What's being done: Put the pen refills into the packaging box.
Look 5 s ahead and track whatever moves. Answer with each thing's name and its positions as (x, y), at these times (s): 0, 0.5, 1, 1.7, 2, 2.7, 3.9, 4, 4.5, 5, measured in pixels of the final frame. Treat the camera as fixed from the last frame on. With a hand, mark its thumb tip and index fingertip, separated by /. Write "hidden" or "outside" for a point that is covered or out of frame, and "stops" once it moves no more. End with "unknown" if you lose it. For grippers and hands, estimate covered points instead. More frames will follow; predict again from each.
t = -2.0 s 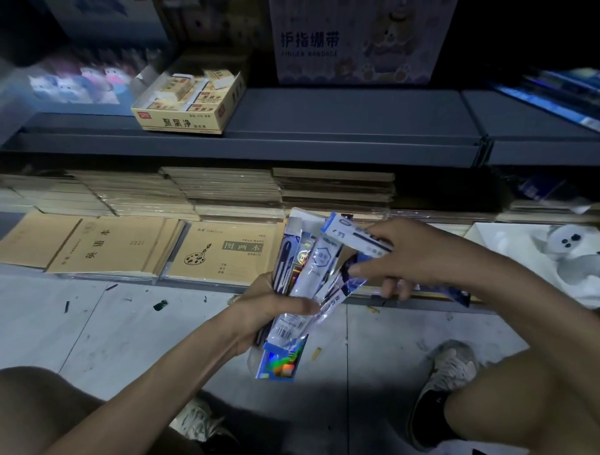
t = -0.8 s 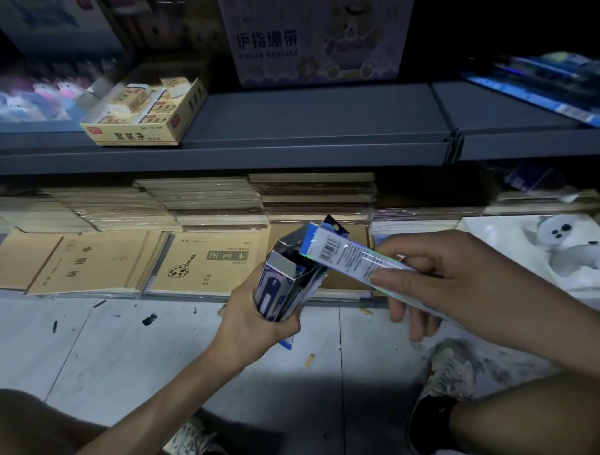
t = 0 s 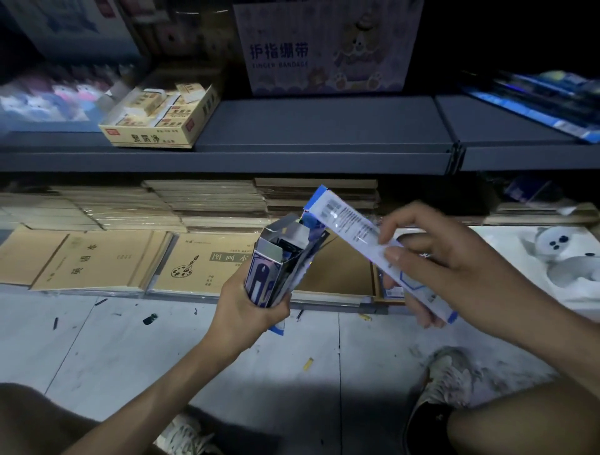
blue pen refill packaging box: (277, 269) (274, 271) (277, 275) (294, 287) (290, 285) (296, 289) (293, 276) (285, 282) (276, 288) (273, 292)
blue and white pen refill packet: (380, 253) (419, 210) (387, 219) (327, 255) (313, 248) (319, 260) hidden hidden hidden hidden
blue and white pen refill packet: hidden hidden hidden hidden hidden hidden hidden (325, 268) (323, 284) (338, 285)
blue and white pen refill packet: hidden hidden hidden hidden hidden hidden hidden (310, 272) (301, 281) (296, 285)
blue and white pen refill packet: (313, 225) (313, 226) (315, 221) hidden hidden hidden (334, 217) (327, 221) (314, 208) (311, 205)
left hand: (288, 302)/(276, 284) (288, 303)/(275, 281) (292, 303)/(280, 273) (300, 316)/(300, 280) (302, 317)/(293, 287) (307, 319)/(298, 283) (306, 312)/(297, 292) (304, 314)/(300, 289) (311, 313)/(304, 284) (310, 310)/(307, 278)
right hand: (392, 254)/(381, 246) (413, 212)/(414, 242) (386, 223)/(373, 232) (303, 268)/(330, 290) (311, 242)/(322, 250) (310, 274)/(325, 278) (328, 236)/(329, 245) (360, 212)/(360, 227) (336, 261)/(347, 238) (352, 255)/(352, 254)

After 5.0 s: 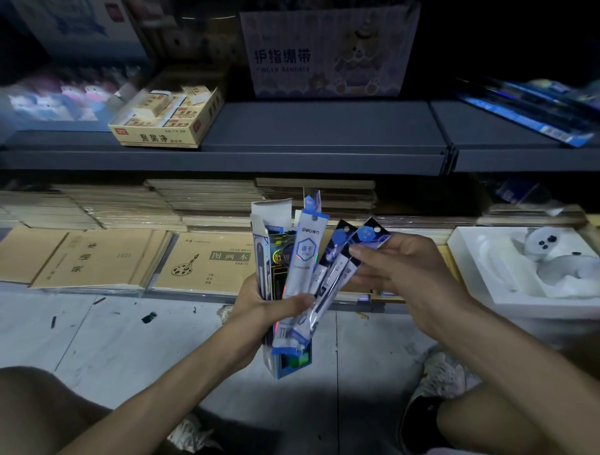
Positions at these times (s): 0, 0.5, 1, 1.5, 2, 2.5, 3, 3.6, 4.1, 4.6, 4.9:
blue pen refill packaging box: (276, 286) (275, 266) (280, 267) (282, 278) (288, 283) (296, 287) (309, 279) (285, 268) (281, 270) (279, 262) (281, 264)
blue and white pen refill packet: (337, 280) (390, 212) (382, 202) (349, 228) (315, 256) (315, 264) hidden hidden hidden hidden hidden
blue and white pen refill packet: (319, 277) hidden hidden hidden hidden hidden hidden (324, 271) (341, 274) (400, 191) (384, 202)
blue and white pen refill packet: (297, 280) hidden hidden hidden hidden hidden hidden (314, 261) (307, 270) hidden hidden
blue and white pen refill packet: (312, 204) (321, 219) (316, 214) hidden hidden hidden hidden (328, 207) (317, 195) (317, 203) (323, 204)
left hand: (311, 303)/(308, 274) (296, 291)/(281, 273) (298, 292)/(285, 266) (298, 295)/(291, 261) (306, 305)/(296, 272) (309, 311)/(307, 274) (320, 303)/(319, 266) (312, 287)/(304, 264) (320, 290)/(309, 262) (303, 285)/(289, 266) (307, 284)/(292, 260)
right hand: (352, 251)/(351, 250) (413, 194)/(413, 177) (386, 208)/(397, 198) (342, 243)/(346, 238) (307, 265)/(307, 263) (310, 268)/(315, 273) (331, 258)/(332, 268) (375, 220)/(377, 216) (343, 257)/(348, 259) (405, 189)/(399, 204) (390, 204)/(378, 213)

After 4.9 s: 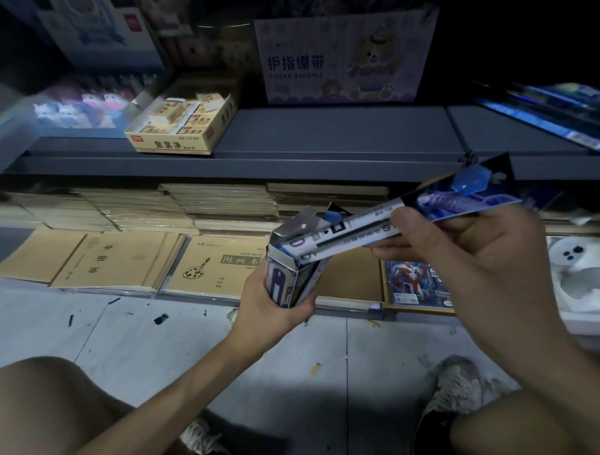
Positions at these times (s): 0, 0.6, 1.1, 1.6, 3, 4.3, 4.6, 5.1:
blue pen refill packaging box: (291, 272) (283, 272) (287, 273) (300, 279) (308, 284) (322, 282) (299, 274) (310, 285)
blue and white pen refill packet: (398, 214) (392, 225) (383, 221) (345, 247) hidden (339, 257) hidden hidden
blue and white pen refill packet: hidden hidden hidden hidden hidden hidden (326, 266) (340, 283)
blue and white pen refill packet: (335, 212) (333, 221) (333, 220) hidden (359, 228) hidden (339, 208) (334, 206)
left hand: (317, 293)/(302, 267) (305, 283)/(299, 249) (309, 282)/(300, 246) (313, 302)/(308, 268) (321, 304)/(316, 273) (335, 305)/(331, 271) (328, 297)/(317, 271) (343, 301)/(339, 270)
right hand: (405, 216)/(392, 225) (391, 232)/(391, 226) (382, 222)/(394, 208) (326, 261)/(338, 252) (327, 270)/(324, 272) (340, 273)/(358, 269) (377, 202)/(398, 216) (340, 255)/(343, 247)

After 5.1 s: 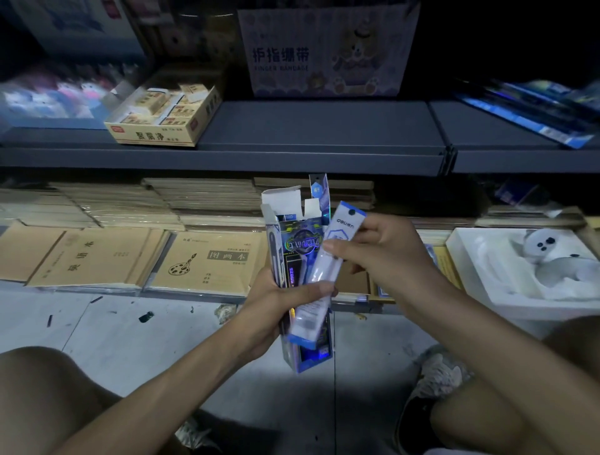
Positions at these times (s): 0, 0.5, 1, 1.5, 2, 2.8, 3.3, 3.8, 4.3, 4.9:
blue pen refill packaging box: (296, 277) (278, 271) (281, 259) (293, 266) (297, 274) (300, 269) (301, 270) (302, 274) (289, 267) (286, 269)
blue and white pen refill packet: (326, 274) (392, 199) (406, 192) (414, 184) (360, 217) (332, 232) (333, 232) hidden hidden hidden
blue and white pen refill packet: (320, 198) (307, 210) (324, 219) (335, 239) hidden hidden hidden (351, 224) (329, 217) (343, 216)
left hand: (329, 292)/(325, 262) (308, 280)/(292, 258) (299, 283)/(288, 257) (309, 290)/(299, 260) (315, 291)/(304, 265) (315, 295)/(303, 274) (316, 294)/(305, 268) (314, 293)/(310, 258) (312, 288)/(301, 276) (311, 283)/(302, 265)
right hand: (326, 247)/(328, 238) (402, 181)/(389, 177) (381, 204)/(361, 200) (376, 204)/(373, 188) (336, 232)/(348, 246) (326, 228)/(332, 231) (329, 232)/(336, 238) (330, 245)/(325, 251) (346, 212)/(334, 200) (351, 209)/(341, 215)

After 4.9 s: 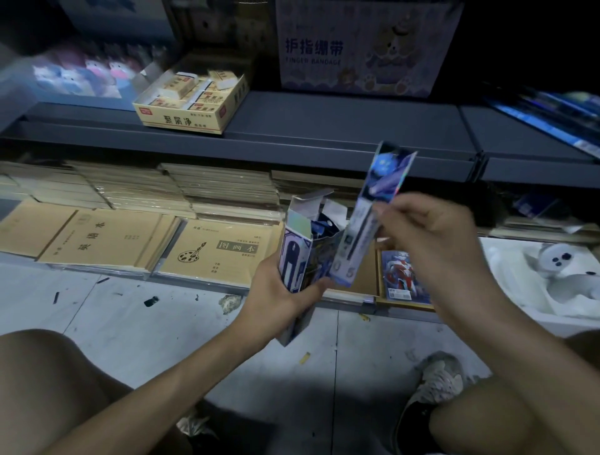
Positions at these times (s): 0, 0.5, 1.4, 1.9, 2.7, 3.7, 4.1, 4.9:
blue pen refill packaging box: (304, 265) (309, 268) (308, 267) (316, 275) (319, 270) (324, 278) (330, 282) (318, 275)
blue and white pen refill packet: (369, 216) (436, 180) (432, 196) (383, 225) (366, 226) (369, 238) hidden hidden
left hand: (328, 280)/(320, 262) (324, 291)/(315, 277) (324, 288)/(317, 263) (330, 290)/(333, 260) (333, 293)/(326, 269) (338, 296)/(336, 262) (340, 303)/(340, 274) (334, 301)/(325, 279)
right hand: (378, 210)/(368, 215) (442, 184)/(446, 178) (426, 207)/(441, 205) (367, 236)/(372, 231) (370, 237)/(374, 240) (360, 245)/(361, 266) (357, 254)/(360, 283) (378, 238)/(362, 247)

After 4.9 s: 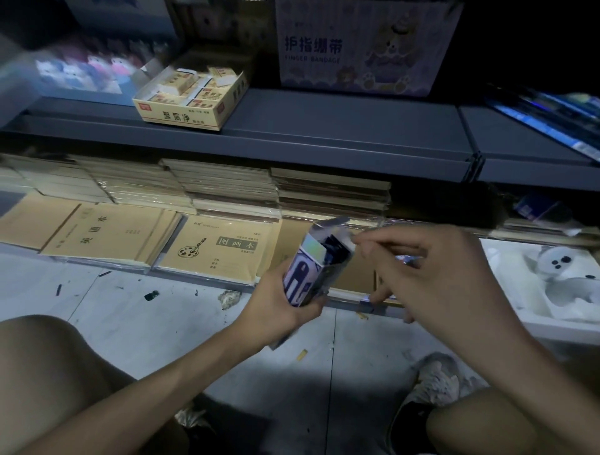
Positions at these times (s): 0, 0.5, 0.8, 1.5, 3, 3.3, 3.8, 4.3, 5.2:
blue pen refill packaging box: (312, 272) (318, 297) (321, 315) (304, 278) (313, 267) (321, 271) (322, 273) (325, 273) (331, 286)
blue and white pen refill packet: hidden hidden hidden (407, 211) (383, 230) (369, 236) (365, 242) (367, 237) hidden
left hand: (328, 298)/(319, 277) (344, 311)/(342, 286) (330, 341)/(346, 309) (318, 301)/(314, 281) (321, 291)/(322, 262) (325, 295)/(328, 263) (329, 299)/(329, 265) (328, 299)/(332, 268) (330, 308)/(337, 269)
right hand: (369, 237)/(354, 245) (352, 279)/(327, 273) (353, 309)/(328, 287) (424, 206)/(413, 199) (369, 233)/(372, 230) (349, 245)/(352, 241) (347, 252)/(353, 259) (360, 241)/(356, 243) (347, 257)/(349, 264)

